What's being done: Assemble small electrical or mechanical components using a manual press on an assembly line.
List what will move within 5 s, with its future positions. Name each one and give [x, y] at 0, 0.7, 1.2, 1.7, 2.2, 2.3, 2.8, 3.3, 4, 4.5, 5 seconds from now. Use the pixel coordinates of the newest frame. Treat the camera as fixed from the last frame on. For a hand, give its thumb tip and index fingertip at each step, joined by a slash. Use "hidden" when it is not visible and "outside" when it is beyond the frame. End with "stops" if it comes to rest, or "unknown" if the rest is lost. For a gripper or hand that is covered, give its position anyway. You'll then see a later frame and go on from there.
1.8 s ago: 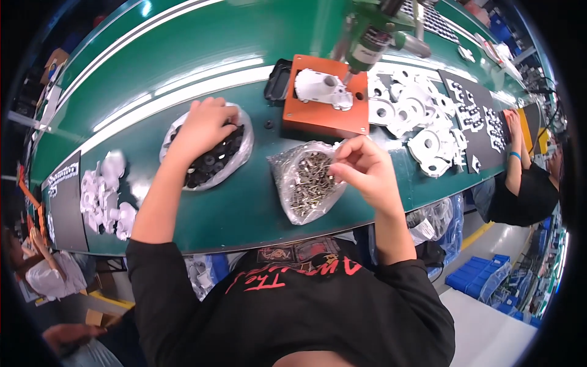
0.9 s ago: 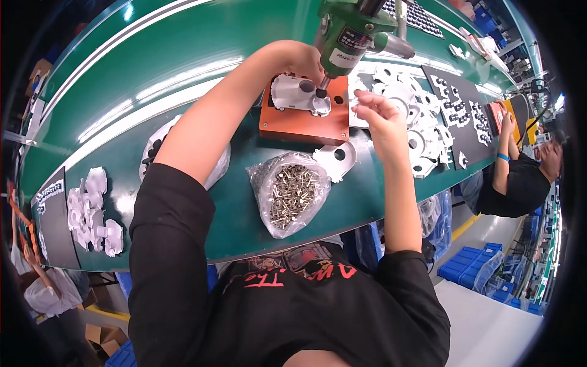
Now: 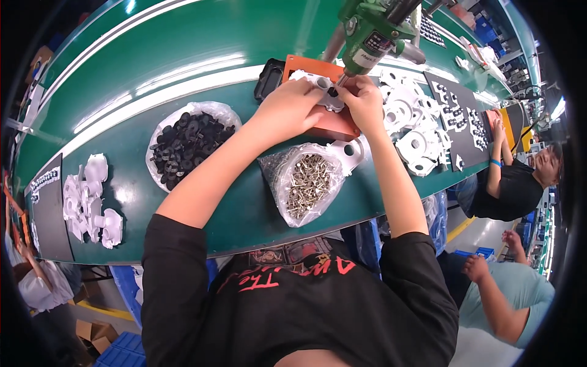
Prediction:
white plastic housing assembly: [318, 90] [315, 90] [313, 89] [304, 89] [327, 97] [317, 92] [183, 55] [162, 69] stops
white housing half with tube: [111, 228] [111, 228] [111, 228] [111, 228] [111, 228] [111, 228] [111, 228] [111, 223] [189, 204] [240, 214] [234, 198]
flat white housing cover: hidden hidden hidden hidden hidden hidden [375, 117] [383, 122] [304, 196] [251, 209] [248, 199]
metal press lever: [416, 23] [416, 23] [425, 12] [413, 93] [435, 20] [411, 15] [413, 19] [417, 23] stops
left hand: [319, 113]/[318, 95] [322, 129]/[318, 100] [322, 131]/[320, 102] [318, 130]/[314, 100] [324, 92]/[329, 71] [323, 91]/[322, 66] [237, 71]/[221, 51] [110, 228]/[111, 217] [184, 185]/[180, 165] [216, 173]/[225, 166] [209, 160]/[213, 158]
right hand: [339, 89]/[341, 85] [345, 103]/[341, 92] outside [374, 180]/[389, 159] outside [433, 19]/[417, 13] [374, 126]/[375, 100] [379, 131]/[394, 91] [281, 216]/[293, 134] [243, 237]/[242, 152] [244, 206]/[250, 144]

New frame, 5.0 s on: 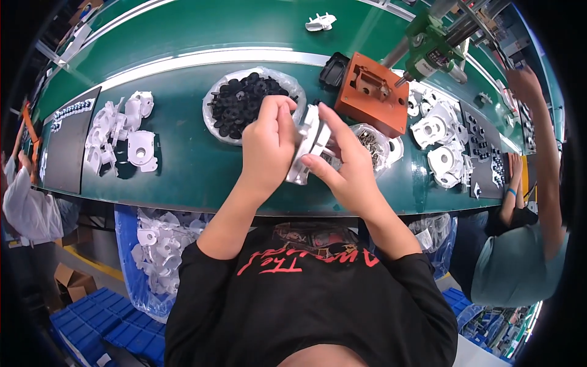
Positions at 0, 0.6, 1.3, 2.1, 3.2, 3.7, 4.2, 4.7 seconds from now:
white housing half with tube: [304, 143] [314, 148] [355, 115] [380, 84] [375, 87] stops
flat white housing cover: [317, 147] [320, 145] [353, 125] [379, 91] [372, 93] stops
small black gear: hidden hidden hidden hidden [296, 71] [340, 65] [383, 63] hidden
small metal pin: hidden hidden hidden hidden [383, 149] [412, 136] [442, 137] [450, 128]
left hand: [287, 106]/[290, 107] [296, 114]/[298, 115] [335, 132]/[324, 130] [371, 93]/[376, 93] [287, 77]/[285, 71] [281, 85]/[279, 81] [349, 64]/[345, 59] [391, 70]/[390, 66]
right hand: [305, 157]/[326, 104] [304, 161]/[319, 108] [367, 137]/[395, 91] [361, 166]/[364, 149] [360, 157]/[366, 153] [379, 148]/[382, 145] [403, 145]/[398, 131] [420, 129]/[418, 122]

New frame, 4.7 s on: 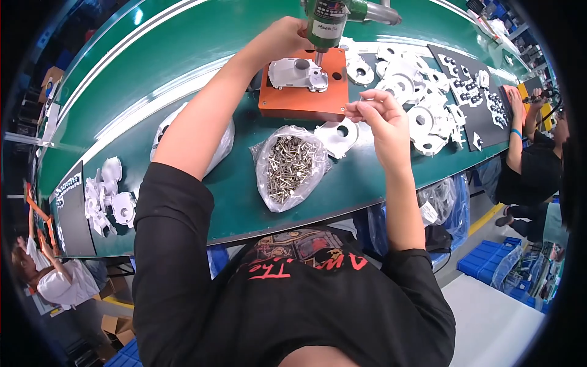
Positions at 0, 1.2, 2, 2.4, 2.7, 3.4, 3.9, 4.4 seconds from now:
white housing half with tube: [298, 74] [298, 74] [295, 74] [293, 73] [289, 74] [300, 74] [295, 76] [228, 51]
flat white housing cover: [297, 83] [297, 83] [296, 80] [295, 80] [291, 81] [301, 81] [296, 84] [230, 58]
metal press lever: [386, 4] [386, 4] [386, 4] [386, 4] [386, 4] outside outside outside
small black gear: hidden [310, 72] [289, 77] [284, 79] stops
small metal pin: [349, 108] [310, 66] [291, 73] [285, 76] [284, 77] [284, 77] [284, 77] hidden
left hand: [315, 44]/[314, 40] [324, 66]/[319, 61] [312, 109]/[300, 82] [316, 113]/[304, 79] [312, 114]/[303, 79] [314, 115]/[305, 84] [309, 81]/[302, 59] [252, 49]/[240, 43]
right hand: [363, 102]/[360, 94] [325, 64]/[328, 60] [327, 81]/[322, 69] [326, 84]/[321, 68] [338, 88]/[339, 65] unknown

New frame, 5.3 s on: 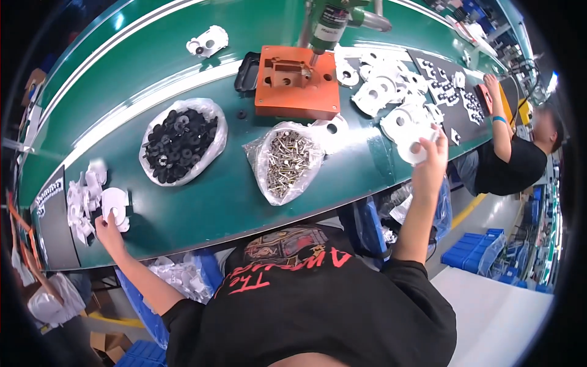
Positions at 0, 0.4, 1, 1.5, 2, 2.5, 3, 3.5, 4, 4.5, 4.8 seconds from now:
white housing half with tube: [115, 207] [171, 169] [260, 169] [277, 174] [283, 86] [307, 71] [298, 74] stops
flat white housing cover: [417, 145] [273, 171] [276, 166] [283, 178] [284, 94] [307, 78] [297, 81] stops
small metal pin: hidden hidden hidden hidden hidden hidden hidden [294, 147] [309, 134] [320, 134] [327, 134]
left hand: [109, 210]/[107, 212] [174, 163]/[172, 157] [262, 175]/[259, 161] [275, 212]/[258, 172] [257, 112]/[259, 95] [301, 81]/[302, 77] [267, 89]/[265, 78] [199, 127]/[200, 120] [215, 132]/[215, 122] [211, 115]/[208, 108] [231, 106]/[229, 99]
right hand: [423, 139]/[430, 123] [303, 148]/[297, 112] [284, 136]/[279, 113] [286, 126]/[266, 120] [299, 149]/[283, 134] [354, 154]/[354, 135] [298, 157]/[297, 149] [302, 150]/[301, 143] [319, 141]/[316, 132] [327, 138]/[325, 131] [333, 138]/[331, 131]

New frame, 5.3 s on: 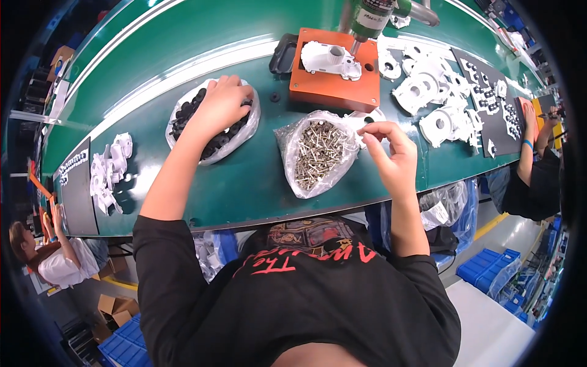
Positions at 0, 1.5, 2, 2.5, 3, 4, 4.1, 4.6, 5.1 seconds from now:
metal press lever: [427, 4] [427, 4] [427, 4] [427, 4] [427, 4] [427, 4] [427, 4] outside [432, 45]
small black gear: hidden [232, 89] [349, 45] [350, 61] stops
small metal pin: [360, 133] [376, 135] [396, 80] [359, 50] [353, 57] [351, 59] [351, 59] [346, 59] [351, 58]
left hand: [242, 106]/[243, 99] [231, 82]/[229, 86] [345, 40]/[342, 38] [350, 54]/[343, 46] [335, 78]/[336, 56] [346, 96]/[335, 72] [346, 96]/[335, 72] [340, 99]/[336, 69] [338, 101]/[333, 68]
right hand: [368, 137]/[367, 130] [386, 131]/[383, 125] [401, 81]/[397, 77] [365, 49]/[363, 46] [358, 55]/[357, 52] [354, 61]/[356, 56] [354, 61]/[357, 57] unknown

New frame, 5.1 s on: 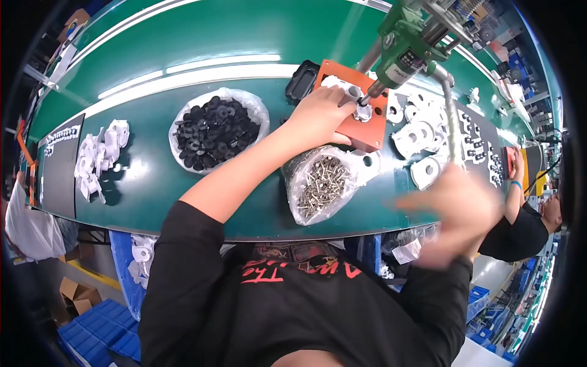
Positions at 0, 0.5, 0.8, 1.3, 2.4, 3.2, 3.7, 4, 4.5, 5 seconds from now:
white housing half with tube: [348, 97] [359, 102] [290, 40] hidden [244, 51] stops
flat white housing cover: [348, 104] [358, 108] [290, 46] hidden [246, 57] stops
flat white housing cover: [366, 164] [366, 164] [366, 164] [375, 167] [365, 174] [368, 176] [374, 196] [378, 206] [372, 225] [299, 215]
white housing half with tube: hidden hidden [87, 195] [87, 195] [87, 195] [87, 195] [92, 190] [100, 183] [91, 196] [278, 216]
metal press lever: [452, 124] [453, 50] [445, 46] stops
left hand: [343, 137]/[345, 105] [359, 105]/[360, 83] [304, 55]/[289, 34] [184, 250]/[189, 253] [215, 243]/[213, 243] [257, 240]/[262, 251] [102, 181]/[89, 179] [115, 180]/[98, 179] [87, 198]/[84, 198] [264, 228]/[255, 209]
right hand: [427, 177]/[429, 151] [483, 22]/[467, 15] [467, 89]/[464, 74] [383, 168]/[395, 150] [367, 174]/[380, 160] [382, 172]/[385, 159] [398, 174]/[389, 171] [412, 183]/[397, 172] [421, 197]/[398, 178] [313, 209]/[308, 150]

